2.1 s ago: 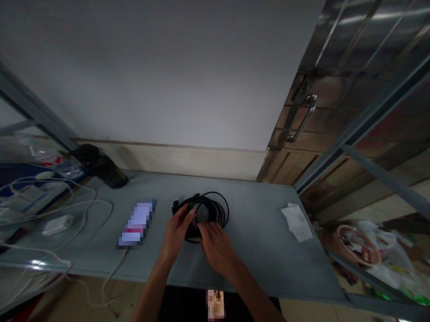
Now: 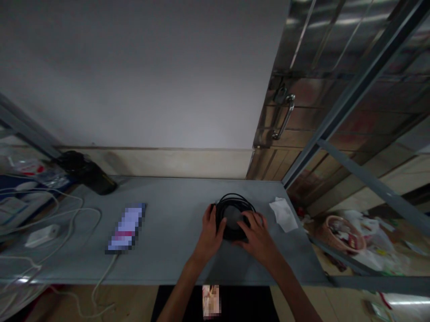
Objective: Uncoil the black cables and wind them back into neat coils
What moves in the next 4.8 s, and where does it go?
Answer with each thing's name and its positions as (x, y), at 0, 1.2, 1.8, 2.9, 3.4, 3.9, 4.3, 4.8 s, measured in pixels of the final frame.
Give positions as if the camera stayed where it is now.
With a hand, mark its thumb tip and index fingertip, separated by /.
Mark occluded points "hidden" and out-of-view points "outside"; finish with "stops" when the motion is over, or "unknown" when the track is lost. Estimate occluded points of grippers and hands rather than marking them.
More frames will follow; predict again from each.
black cable: (234, 215) (235, 215) (235, 215) (235, 215) (235, 213) (244, 207) (252, 200) (253, 204)
black cable: (234, 219) (235, 218) (235, 218) (235, 218) (235, 218) (239, 212) stops
left hand: (222, 219)/(216, 206) (168, 245)/(167, 234) (168, 246)/(168, 236) (168, 246)/(168, 237) (167, 247)/(168, 238) (167, 247)/(169, 240) stops
right hand: (235, 243)/(236, 225) (276, 250)/(280, 242) (276, 250)/(280, 243) (274, 250)/(278, 244) (219, 236)/(223, 220) (229, 222)/(234, 214) (254, 204)/(253, 201) (253, 203)/(250, 201)

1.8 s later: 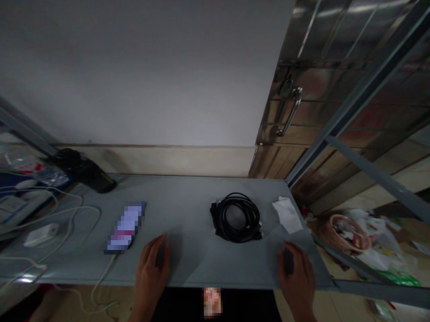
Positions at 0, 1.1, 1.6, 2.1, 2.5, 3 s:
black cable: (236, 216) (236, 216) (237, 213) (246, 207) (255, 200) (255, 205)
right hand: (279, 252)/(284, 245) (277, 253)/(282, 246) (220, 236)/(224, 220) (230, 223)/(235, 214) (257, 205)/(256, 202) (255, 204)/(253, 202)

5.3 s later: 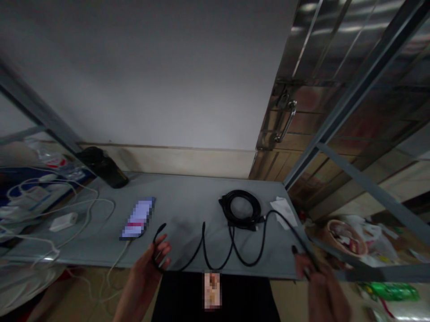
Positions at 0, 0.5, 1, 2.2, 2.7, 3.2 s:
black cable: (230, 249) (189, 243) (175, 219) stops
black cable: (241, 209) (241, 209) (241, 209) (241, 209) (243, 207) (222, 183)
left hand: (157, 244)/(161, 237) (176, 240)/(178, 241) (165, 215)/(161, 212) (242, 229)/(245, 212) (245, 218)/(245, 217) (222, 191)/(224, 197)
right hand: (294, 272)/(287, 256) (193, 276)/(187, 260) (219, 305)/(214, 295) unknown

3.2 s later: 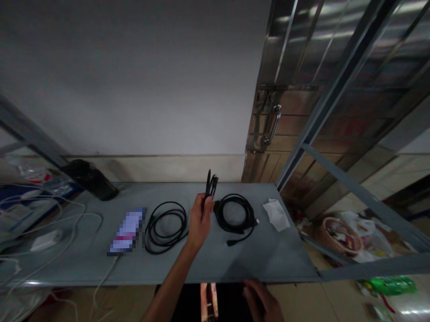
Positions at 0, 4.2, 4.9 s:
black cable: (210, 190) (217, 262) (229, 257)
left hand: (210, 198)/(212, 204) (183, 207)/(185, 212) (201, 233)/(217, 217)
right hand: (248, 291)/(243, 284) (296, 283)/(284, 281) (237, 271)/(242, 261)

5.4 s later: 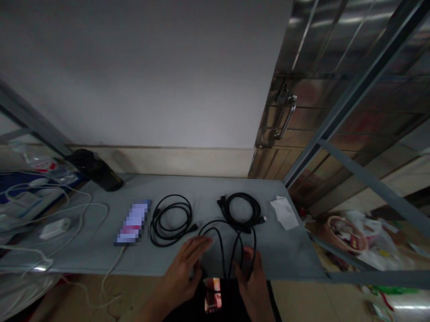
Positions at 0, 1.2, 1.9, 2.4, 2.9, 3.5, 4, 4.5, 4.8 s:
black cable: (228, 246) (225, 239) (223, 236) (219, 245) (208, 249) (176, 220) (177, 220) (176, 216) (176, 216)
left hand: (194, 262)/(212, 239) (209, 224)/(217, 221) (227, 289)/(226, 246) (200, 264)/(210, 267) (174, 258)/(176, 239) (163, 214)/(161, 203) (164, 218)/(163, 203) (166, 216)/(155, 202) (185, 235)/(187, 221)
right hand: (238, 259)/(244, 249) (222, 261)/(217, 257) (244, 232)/(239, 257) (238, 249)/(235, 251) (225, 250)/(223, 256) (179, 223)/(191, 212) (174, 245)/(179, 230) (209, 223)/(208, 210) (234, 227)/(235, 217)

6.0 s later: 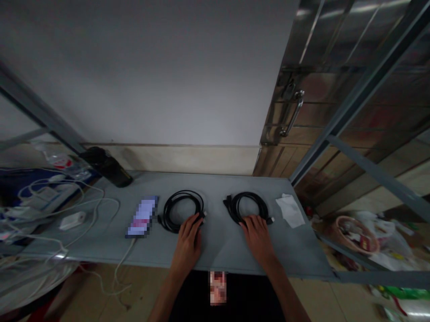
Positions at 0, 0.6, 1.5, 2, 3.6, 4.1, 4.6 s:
black cable: (249, 209) (249, 209) (247, 202) (288, 187) (260, 254) (244, 243) (242, 252)
left hand: (198, 232)/(205, 218) (198, 232)/(205, 219) (197, 232)/(203, 221) (213, 241)/(217, 231) (219, 243)/(216, 233) (127, 231)/(122, 225) (145, 240)/(144, 230)
right hand: (241, 223)/(242, 222) (243, 223)/(243, 220) (246, 201)/(242, 203) (302, 197)/(289, 201) (277, 275)/(263, 265) (403, 289)/(374, 283) unknown

